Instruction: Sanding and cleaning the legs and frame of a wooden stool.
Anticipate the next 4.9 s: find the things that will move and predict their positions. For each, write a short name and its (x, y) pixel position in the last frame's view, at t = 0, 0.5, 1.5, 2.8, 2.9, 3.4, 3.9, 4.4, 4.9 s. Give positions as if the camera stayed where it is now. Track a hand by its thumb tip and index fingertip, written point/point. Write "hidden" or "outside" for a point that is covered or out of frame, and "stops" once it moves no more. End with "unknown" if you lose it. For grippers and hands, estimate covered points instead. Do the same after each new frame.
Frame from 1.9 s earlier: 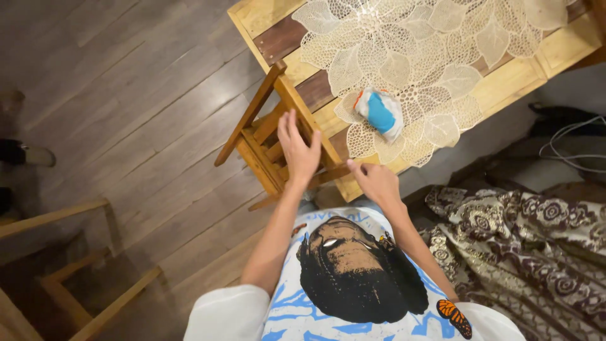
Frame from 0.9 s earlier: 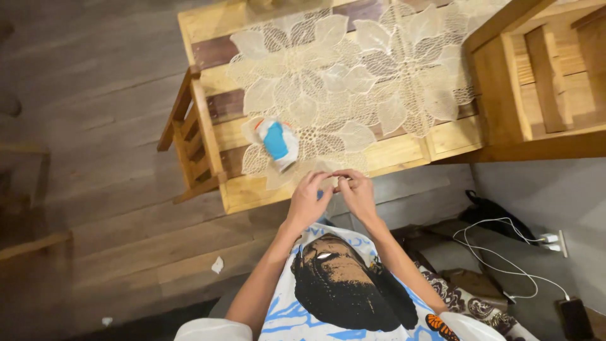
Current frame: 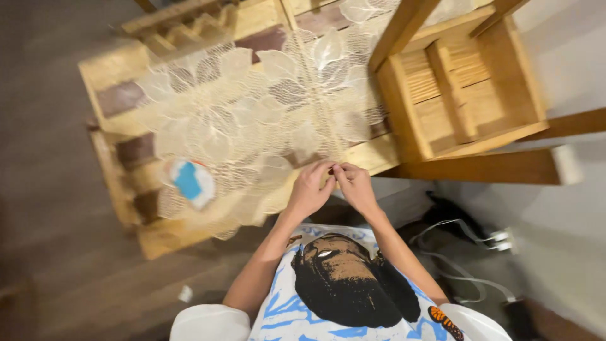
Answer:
orange, blue and white cleaning cloth: (192, 182) (192, 182) (205, 181) (361, 161) (378, 168) (452, 197) (471, 81) (439, 73) (443, 73)
left hand: (334, 176)/(334, 163) (369, 179)/(361, 163) (227, 205)/(208, 197) (361, 170)/(355, 169) (378, 167)/(369, 171) (430, 143)/(430, 142) (460, 78)/(459, 60) (444, 78)/(443, 53) (449, 73)/(447, 50)
right hand: (337, 166)/(335, 173) (364, 166)/(361, 173) (227, 200)/(230, 194) (370, 170)/(380, 136) (388, 175)/(395, 145) (475, 188)/(461, 182) (500, 85)/(496, 92) (442, 99)/(441, 75) (453, 89)/(449, 68)

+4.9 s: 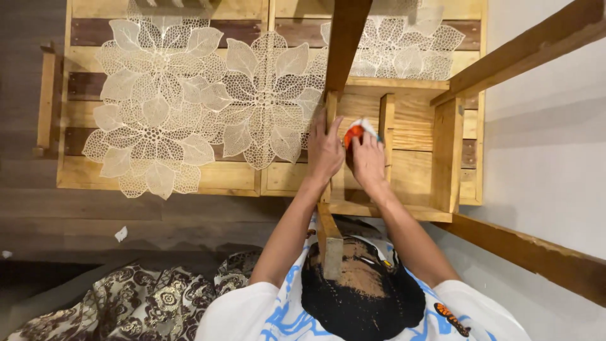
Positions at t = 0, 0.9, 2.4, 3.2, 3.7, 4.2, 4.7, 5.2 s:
orange, blue and white cleaning cloth: (361, 134) (348, 147) (364, 162) (392, 107) (398, 135) (397, 134) (403, 157) (393, 165)
left hand: (338, 138)/(339, 115) (338, 132)/(341, 115) (337, 132)/(340, 110) (356, 152)/(359, 139) (354, 154)/(363, 135) (360, 158)/(359, 144) (362, 158)/(360, 141) (364, 154)/(361, 145)
right hand: (354, 155)/(359, 133) (342, 162)/(337, 151) (375, 153)/(373, 154) (390, 109)/(396, 103) (400, 137)/(403, 135) (398, 132)/(401, 129) (406, 159)/(408, 155) (397, 168)/(400, 164)

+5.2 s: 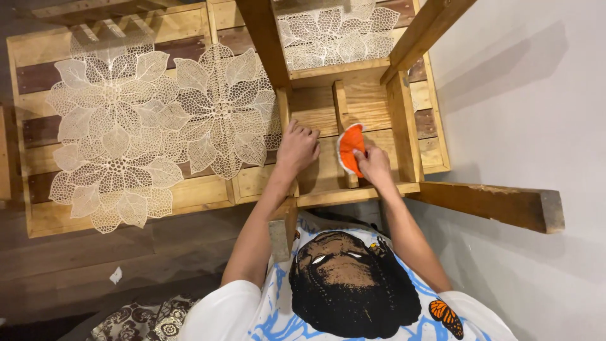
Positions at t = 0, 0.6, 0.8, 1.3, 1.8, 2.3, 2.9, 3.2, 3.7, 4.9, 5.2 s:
orange, blue and white cleaning cloth: (351, 150) (360, 140) (361, 134) (342, 165) (342, 148) (280, 148) (262, 108) (271, 109) (256, 119) (305, 188) (315, 191)
left hand: (318, 144)/(314, 136) (317, 143)/(313, 134) (316, 143)/(312, 134) (315, 141)/(313, 132) (292, 127)/(290, 112) (258, 139)/(271, 130) (247, 138)/(243, 123) (270, 125)/(263, 110) (265, 135)/(268, 136) (278, 171)/(286, 160) (267, 180)/(274, 179)
right hand: (355, 151)/(357, 148) (364, 143)/(367, 136) (368, 135)/(371, 129) (346, 173)/(354, 158) (348, 153)/(351, 144) (283, 149)/(287, 143) (256, 126)/(258, 112) (292, 134)/(292, 125) (294, 157)/(294, 149) (306, 205)/(305, 190) (314, 214)/(314, 205)

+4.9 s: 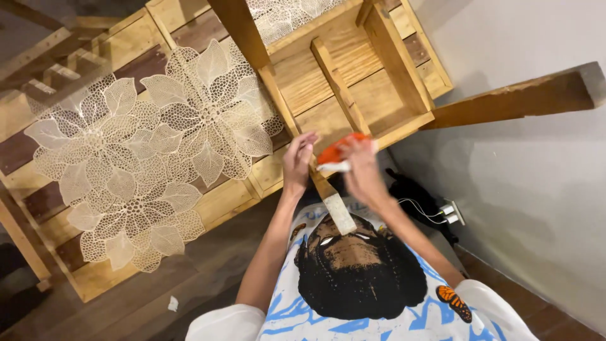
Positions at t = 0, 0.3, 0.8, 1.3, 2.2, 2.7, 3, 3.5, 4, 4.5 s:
orange, blue and white cleaning cloth: (343, 152) (351, 153) (415, 152) (353, 178) (539, 139) (485, 98) (535, 80) (458, 61) (423, 45) (423, 44)
left hand: (310, 145)/(313, 133) (301, 159)/(306, 156) (326, 199)/(321, 189) (343, 195)/(337, 191) (455, 158)/(454, 139) (531, 114)/(514, 72) (481, 93)/(453, 70) (478, 79)/(460, 61) (468, 76)/(455, 60) (483, 74)/(461, 61)
right hand: (349, 169)/(344, 154) (358, 176)/(355, 166) (415, 158)/(417, 138) (359, 188)/(357, 178) (572, 140)/(575, 113) (495, 100)/(475, 99) (591, 57)/(551, 86) (469, 42)/(446, 38) (425, 35)/(420, 33) (429, 33)/(411, 45)

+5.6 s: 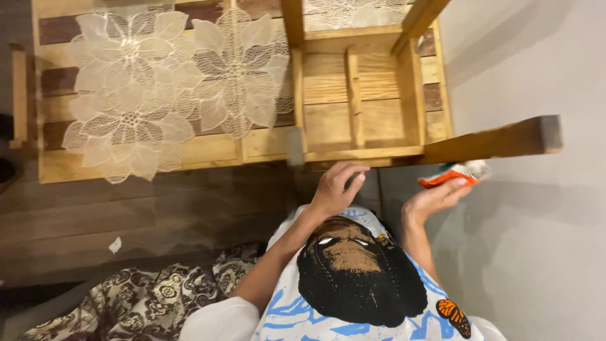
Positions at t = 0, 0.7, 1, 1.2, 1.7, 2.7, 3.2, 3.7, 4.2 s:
orange, blue and white cleaning cloth: (454, 175) (315, 166) (295, 132) (283, 127) (264, 168) (277, 111) outside outside outside
left hand: (361, 175)/(365, 168) (252, 188)/(257, 175) (260, 188)/(259, 167) (251, 170)/(238, 147) (268, 182)/(273, 171) (254, 99)/(260, 102) outside outside outside
right hand: (464, 183)/(478, 174) (319, 164)/(314, 152) (316, 133)/(304, 132) (287, 116)/(277, 124) (324, 139)/(301, 116) (279, 107)/(283, 90) outside outside outside

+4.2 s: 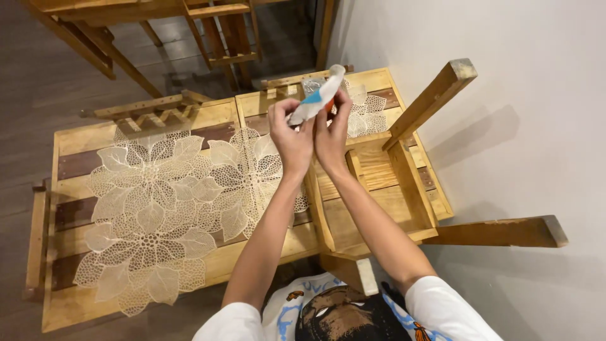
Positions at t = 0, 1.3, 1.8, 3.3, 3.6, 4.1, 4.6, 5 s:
orange, blue and white cleaning cloth: (317, 98) (306, 112) (320, 172) (351, 101) (369, 104) (381, 168) (413, 210) (468, 233)
left hand: (309, 115)/(298, 106) (311, 121)/(302, 106) (312, 168)/(315, 161) (333, 154)/(301, 133) (337, 156)/(319, 133) (348, 189)/(352, 188) (367, 301)/(358, 295) (475, 249)/(439, 217)
right hand: (320, 105)/(334, 88) (348, 142)/(344, 138) (319, 179)/(314, 163) (379, 104)/(354, 97) (398, 113)/(376, 105) (399, 167)/(383, 165) (425, 213)/(417, 208) (478, 237)/(468, 220)

